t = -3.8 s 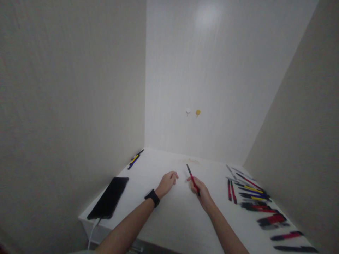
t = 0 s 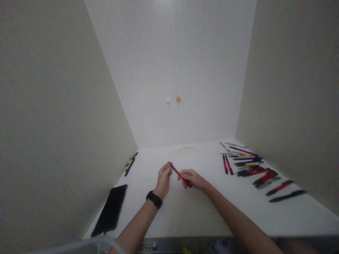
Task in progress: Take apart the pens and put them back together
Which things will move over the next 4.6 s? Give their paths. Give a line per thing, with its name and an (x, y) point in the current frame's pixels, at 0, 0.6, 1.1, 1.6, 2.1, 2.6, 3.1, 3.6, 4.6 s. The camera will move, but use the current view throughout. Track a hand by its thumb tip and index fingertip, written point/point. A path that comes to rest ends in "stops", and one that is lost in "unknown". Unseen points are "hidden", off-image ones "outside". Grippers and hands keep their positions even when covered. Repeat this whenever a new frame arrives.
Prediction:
black pen grip tip: (173, 168) (172, 165) (172, 165) (173, 166) (173, 166) (173, 165) (171, 166) (166, 164) (171, 174)
thin ink refill: hidden hidden hidden hidden hidden hidden (178, 170) (178, 169) (181, 164)
left hand: (171, 165)/(173, 164) (172, 165)/(174, 164) (172, 165)/(174, 165) (173, 165)/(173, 166) (171, 164)/(173, 165) (173, 165)/(174, 162) (169, 163)/(169, 165) (164, 162)/(165, 163) (172, 173)/(171, 170)
right hand: (180, 174)/(179, 180) (180, 173)/(179, 177) (179, 177)/(181, 178) (179, 179)/(183, 176) (180, 173)/(178, 178) (180, 174)/(182, 173) (181, 178)/(183, 176) (180, 173)/(182, 177) (183, 169)/(183, 173)

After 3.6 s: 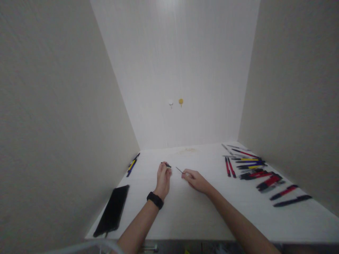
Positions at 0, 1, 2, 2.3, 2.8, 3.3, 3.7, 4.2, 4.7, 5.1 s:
black pen grip tip: (168, 166) (172, 175) (172, 178) stops
left hand: (166, 163)/(167, 164) (174, 175)/(172, 172) (178, 168)/(179, 170) (165, 164)/(167, 165) (167, 169)/(168, 174) (167, 173)/(168, 172) (172, 168)/(172, 167) (177, 169)/(180, 172) (178, 169)/(179, 174) (168, 166)/(170, 166)
right hand: (182, 175)/(183, 179) (185, 171)/(185, 175) (183, 176)/(185, 181) (183, 176)/(185, 181) (185, 173)/(185, 177) (186, 172)/(186, 177) (186, 170)/(189, 178) (182, 177)/(189, 184) stops

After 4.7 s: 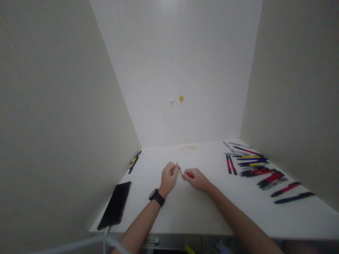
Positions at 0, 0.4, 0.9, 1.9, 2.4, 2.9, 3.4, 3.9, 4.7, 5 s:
red pen barrel: (190, 174) (188, 176) (189, 171) (191, 162) (184, 167) (179, 167) (177, 167) (177, 166) (185, 165) (186, 165)
left hand: (178, 166)/(180, 171) (169, 163)/(171, 163) (166, 163)/(170, 165) (168, 163)/(172, 166) (178, 166)/(179, 163) (173, 165)/(176, 166) (170, 164)/(173, 164) (171, 164)/(173, 164) (181, 170)/(180, 169) (182, 171)/(182, 170)
right hand: (182, 175)/(186, 181) (184, 177)/(187, 180) (183, 175)/(188, 172) (193, 165)/(189, 164) (185, 169)/(182, 169) (195, 167)/(189, 163) (189, 168)/(186, 164) (188, 171)/(185, 170) (187, 165)/(186, 163) (188, 164)/(187, 163)

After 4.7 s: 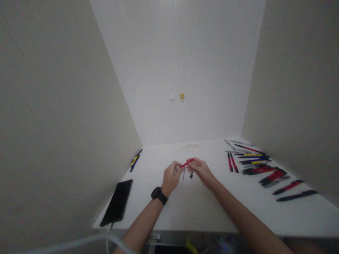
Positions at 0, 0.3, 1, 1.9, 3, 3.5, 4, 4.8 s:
red pen barrel: (186, 163) (188, 163) (195, 159) (198, 167) (199, 171) stops
left hand: (183, 168)/(181, 167) (183, 170)/(184, 168) (173, 163)/(174, 163) (180, 172)/(181, 173) (182, 171)/(185, 172) (177, 170)/(181, 168) (179, 171)/(180, 171) (183, 172)/(183, 172)
right hand: (189, 163)/(187, 161) (190, 162)/(188, 162) (195, 162)/(196, 161) (199, 169)/(197, 165) stops

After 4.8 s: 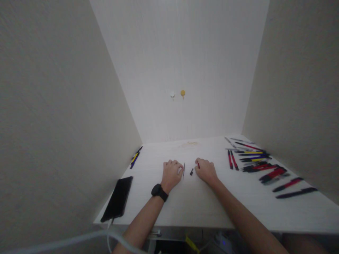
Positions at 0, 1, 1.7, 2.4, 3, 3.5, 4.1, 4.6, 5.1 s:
left hand: (183, 169)/(183, 169) (157, 163)/(156, 166) (162, 160)/(158, 168) (172, 162)/(170, 164) (181, 171)/(182, 171) (176, 164)/(177, 165) (181, 172)/(181, 173) (176, 167)/(178, 167) (181, 170)/(180, 173)
right hand: (199, 166)/(197, 164) (206, 159)/(209, 164) (204, 161)/(209, 166) stops

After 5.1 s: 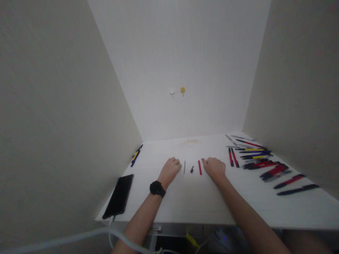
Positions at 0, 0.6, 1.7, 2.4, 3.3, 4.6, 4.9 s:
left hand: (181, 168)/(181, 170) (167, 157)/(169, 157) (167, 155)/(169, 155) (175, 159)/(178, 160) (178, 160)/(180, 161) (170, 155)/(168, 150) (170, 155)/(169, 151)
right hand: (203, 159)/(209, 164) (192, 158)/(194, 162) (188, 159)/(186, 159) (185, 158)/(186, 157) (183, 161)/(183, 160) (197, 161)/(203, 165) (199, 165)/(202, 166)

